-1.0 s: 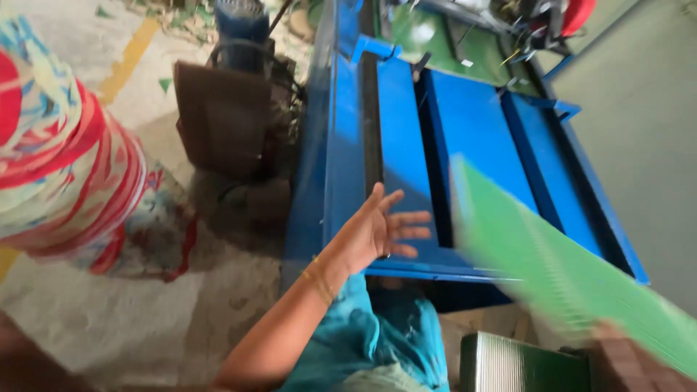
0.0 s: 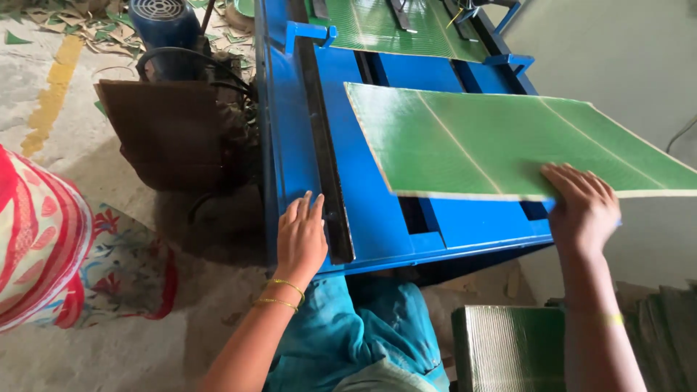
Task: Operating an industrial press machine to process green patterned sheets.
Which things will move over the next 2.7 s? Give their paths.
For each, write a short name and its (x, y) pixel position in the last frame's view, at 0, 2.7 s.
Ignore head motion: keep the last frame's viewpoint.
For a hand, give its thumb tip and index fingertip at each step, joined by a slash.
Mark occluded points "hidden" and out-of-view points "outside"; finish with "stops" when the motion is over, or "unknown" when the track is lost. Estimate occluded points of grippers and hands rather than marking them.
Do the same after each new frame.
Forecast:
green patterned sheet: (506, 144) (435, 104)
left hand: (322, 220)/(319, 195) (458, 294)/(451, 246)
right hand: (567, 191)/(546, 176) (483, 310)/(474, 283)

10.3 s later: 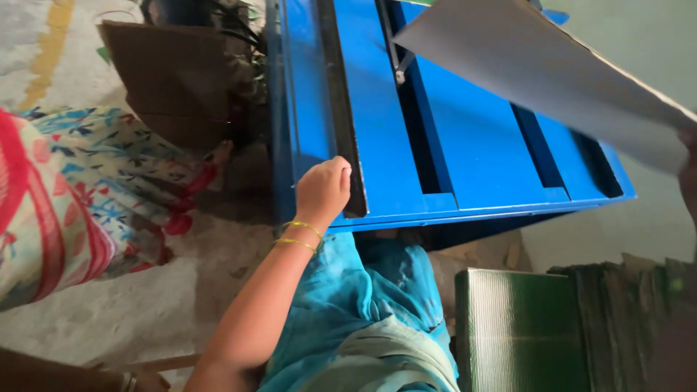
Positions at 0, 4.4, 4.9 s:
green patterned sheet: (550, 76) outside outside
left hand: (347, 169)/(346, 174) (354, 188)/(288, 153) (431, 241)/(406, 198)

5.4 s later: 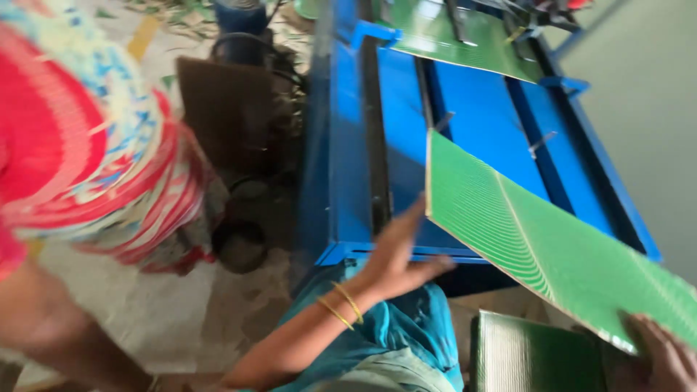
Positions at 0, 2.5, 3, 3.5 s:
left hand: (447, 259)/(432, 193) (366, 200)/(370, 175) (364, 195)/(366, 170) (414, 207)/(411, 184)

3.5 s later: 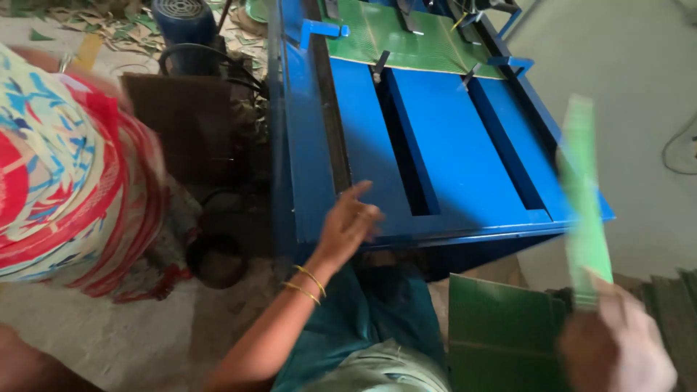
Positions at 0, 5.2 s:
green patterned sheet: (584, 207) (415, 49)

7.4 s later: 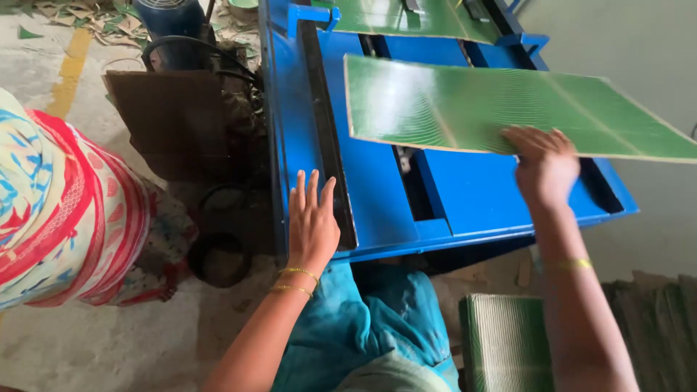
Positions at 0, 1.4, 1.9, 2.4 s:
green patterned sheet: (506, 109) (449, 154) stops
left hand: (326, 212)/(329, 179) (333, 213)/(338, 178) (336, 212)/(340, 180) (364, 236)/(376, 218)

